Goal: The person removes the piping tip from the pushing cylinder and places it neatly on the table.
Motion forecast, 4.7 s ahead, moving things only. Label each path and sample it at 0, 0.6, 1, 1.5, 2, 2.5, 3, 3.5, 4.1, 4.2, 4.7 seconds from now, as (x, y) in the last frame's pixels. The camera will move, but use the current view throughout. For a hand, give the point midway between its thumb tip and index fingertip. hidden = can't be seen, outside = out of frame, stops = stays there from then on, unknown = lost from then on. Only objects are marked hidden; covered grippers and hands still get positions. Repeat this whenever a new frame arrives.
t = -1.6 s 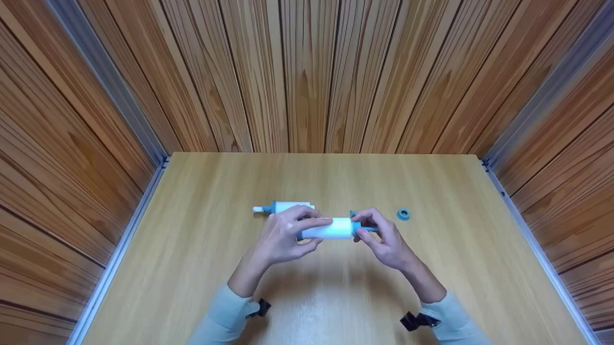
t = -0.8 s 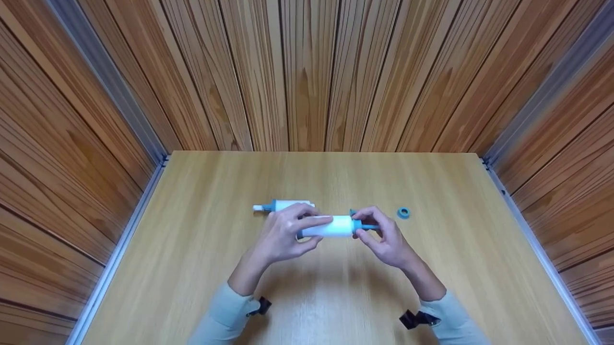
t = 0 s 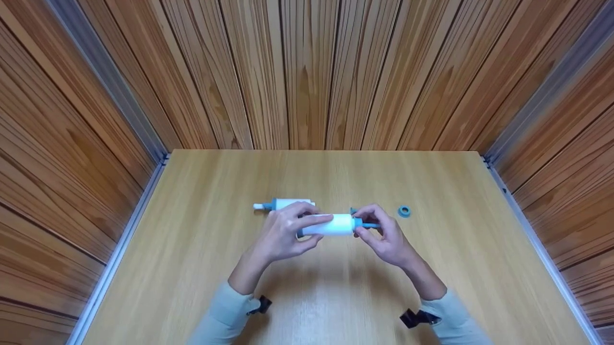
white piping cylinder with loop-handled plunger: (321, 225) (319, 226) (316, 225) (307, 223) (298, 220) (290, 219) (286, 228) (287, 232) stops
left hand: (333, 229) (331, 229) (326, 227) (315, 225) (306, 221) (300, 221) (296, 229) (297, 234) stops

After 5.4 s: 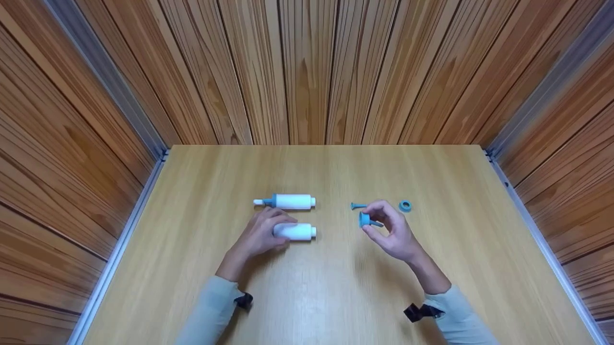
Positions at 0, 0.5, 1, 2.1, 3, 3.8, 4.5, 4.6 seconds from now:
blue screw ring: (365, 219) (363, 219) (361, 219) (345, 216) (341, 215) stops
long blue piping tip: (376, 223) (375, 223) (371, 221) (356, 221) (352, 219) (351, 216) stops
left hand: (297, 231) (304, 222) (317, 220) (341, 218) stops
right hand: (368, 221) (367, 220) (364, 221) (350, 219) (346, 216) (353, 218) stops

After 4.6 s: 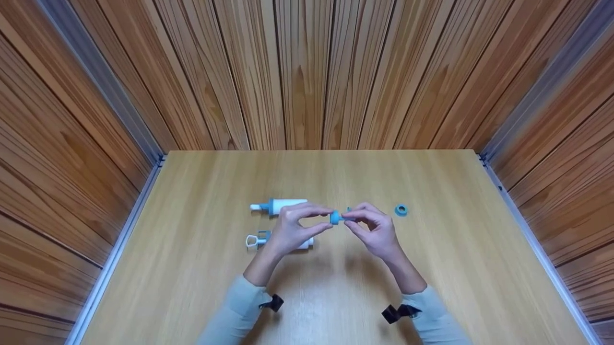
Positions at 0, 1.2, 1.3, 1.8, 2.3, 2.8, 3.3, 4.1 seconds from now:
blue screw ring: (335, 218) (337, 218) (336, 218) (338, 219) (338, 220) (341, 218) (343, 218) (354, 218)

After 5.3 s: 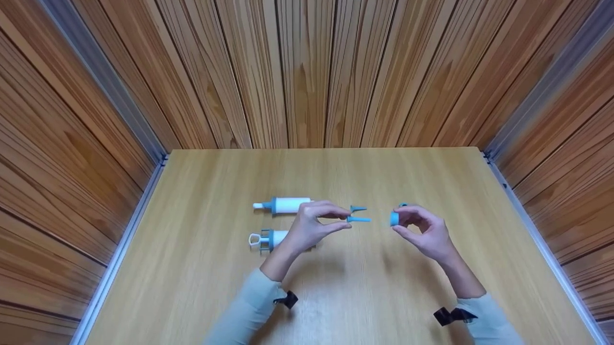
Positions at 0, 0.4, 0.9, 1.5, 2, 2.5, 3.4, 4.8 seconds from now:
blue screw ring: (394, 218) (397, 218) (404, 219) (406, 225) (406, 230) (408, 233) stops
long blue piping tip: (359, 219) (361, 218) (369, 222) (370, 226) (367, 230) (366, 234) stops
left hand: (355, 220) (359, 219) (367, 223) (368, 227) (366, 232) (366, 234) (363, 237) (364, 226)
right hand: (400, 222) (403, 221) (410, 222) (411, 226) (411, 232) (412, 234) (412, 236) (413, 231)

